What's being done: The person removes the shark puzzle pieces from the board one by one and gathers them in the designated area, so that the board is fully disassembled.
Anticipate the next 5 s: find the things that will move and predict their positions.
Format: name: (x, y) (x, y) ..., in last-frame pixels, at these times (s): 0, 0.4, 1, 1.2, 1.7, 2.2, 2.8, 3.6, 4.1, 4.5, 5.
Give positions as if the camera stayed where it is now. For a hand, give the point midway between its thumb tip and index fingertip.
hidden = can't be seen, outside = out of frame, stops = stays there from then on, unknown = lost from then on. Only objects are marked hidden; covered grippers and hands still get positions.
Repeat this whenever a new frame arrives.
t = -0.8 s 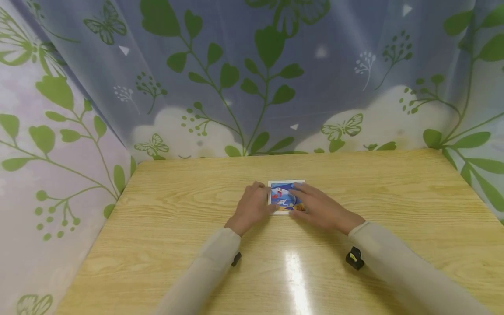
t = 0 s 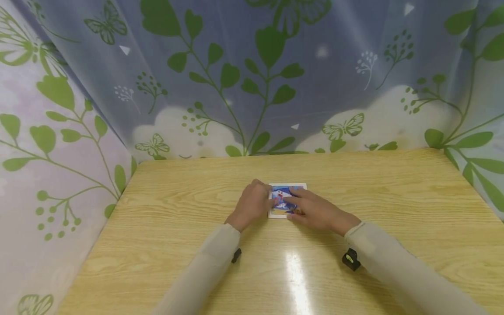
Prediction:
light blue and white corner puzzle piece: (276, 189) (276, 189) (276, 189) (276, 189) (276, 189) (276, 188) (276, 188) (277, 188) (277, 187) (277, 187) (259, 187)
left hand: (274, 197) (274, 192) (275, 191) (275, 190) (276, 191) (274, 190) (273, 190) (274, 188) (273, 185) (271, 184) (256, 184)

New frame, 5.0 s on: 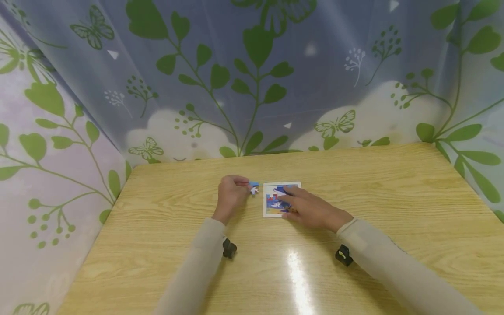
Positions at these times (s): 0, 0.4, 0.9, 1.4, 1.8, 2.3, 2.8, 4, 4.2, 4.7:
light blue and white corner puzzle piece: (254, 187) (240, 188) (229, 191) stops
left hand: (251, 183) (237, 185) (227, 187) (225, 189) (227, 189) (245, 190) (262, 194) (269, 197) stops

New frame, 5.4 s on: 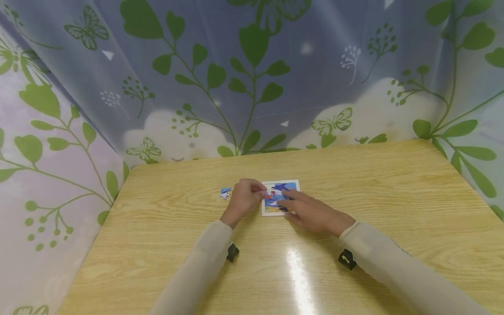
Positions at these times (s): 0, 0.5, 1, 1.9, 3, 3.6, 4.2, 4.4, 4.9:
red and blue shark mouth puzzle piece: (269, 197) (262, 198) (244, 201) (226, 204) stops
left hand: (265, 191) (257, 190) (240, 194) (221, 198) (223, 197) (247, 197) (268, 204) stops

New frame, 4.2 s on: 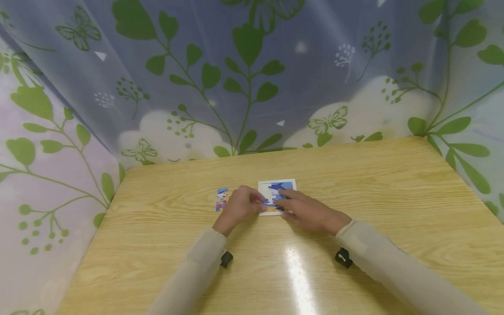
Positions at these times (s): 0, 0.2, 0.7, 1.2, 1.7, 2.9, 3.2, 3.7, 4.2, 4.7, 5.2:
blue and sandy yellow corner puzzle piece: (269, 207) (269, 207) (268, 207) (268, 205) (264, 204) (225, 213) (221, 216) stops
left hand: (265, 203) (265, 204) (265, 204) (263, 201) (260, 198) (223, 206) (220, 209) (218, 211) (219, 212) (228, 205) (243, 198)

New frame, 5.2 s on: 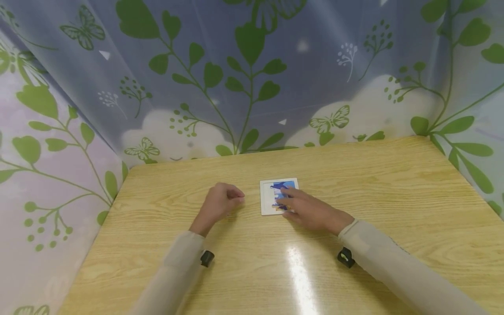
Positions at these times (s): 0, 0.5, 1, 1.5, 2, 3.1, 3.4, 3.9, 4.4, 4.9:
dark blue shark back puzzle piece: (278, 186) (278, 186) (278, 186) (278, 186) (279, 185) (267, 184) (259, 184) (245, 186) (238, 188) (238, 189)
left hand: (244, 197) (257, 191) (268, 189) (271, 187) (270, 185) (260, 184) (251, 184) (238, 185) (233, 187) (233, 188)

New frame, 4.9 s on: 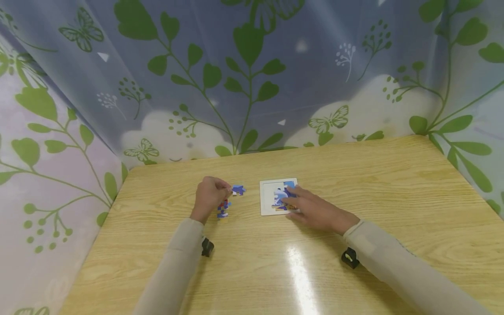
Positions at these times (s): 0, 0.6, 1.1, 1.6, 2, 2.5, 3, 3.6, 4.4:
white and pale blue shark belly puzzle piece: (280, 194) (280, 194) (280, 194) (280, 194) (281, 196) (281, 196) (281, 195) (262, 196) (239, 200)
left hand: (232, 189) (239, 187) (265, 187) (273, 191) (274, 192) (275, 191) (275, 190) (258, 191) (237, 195)

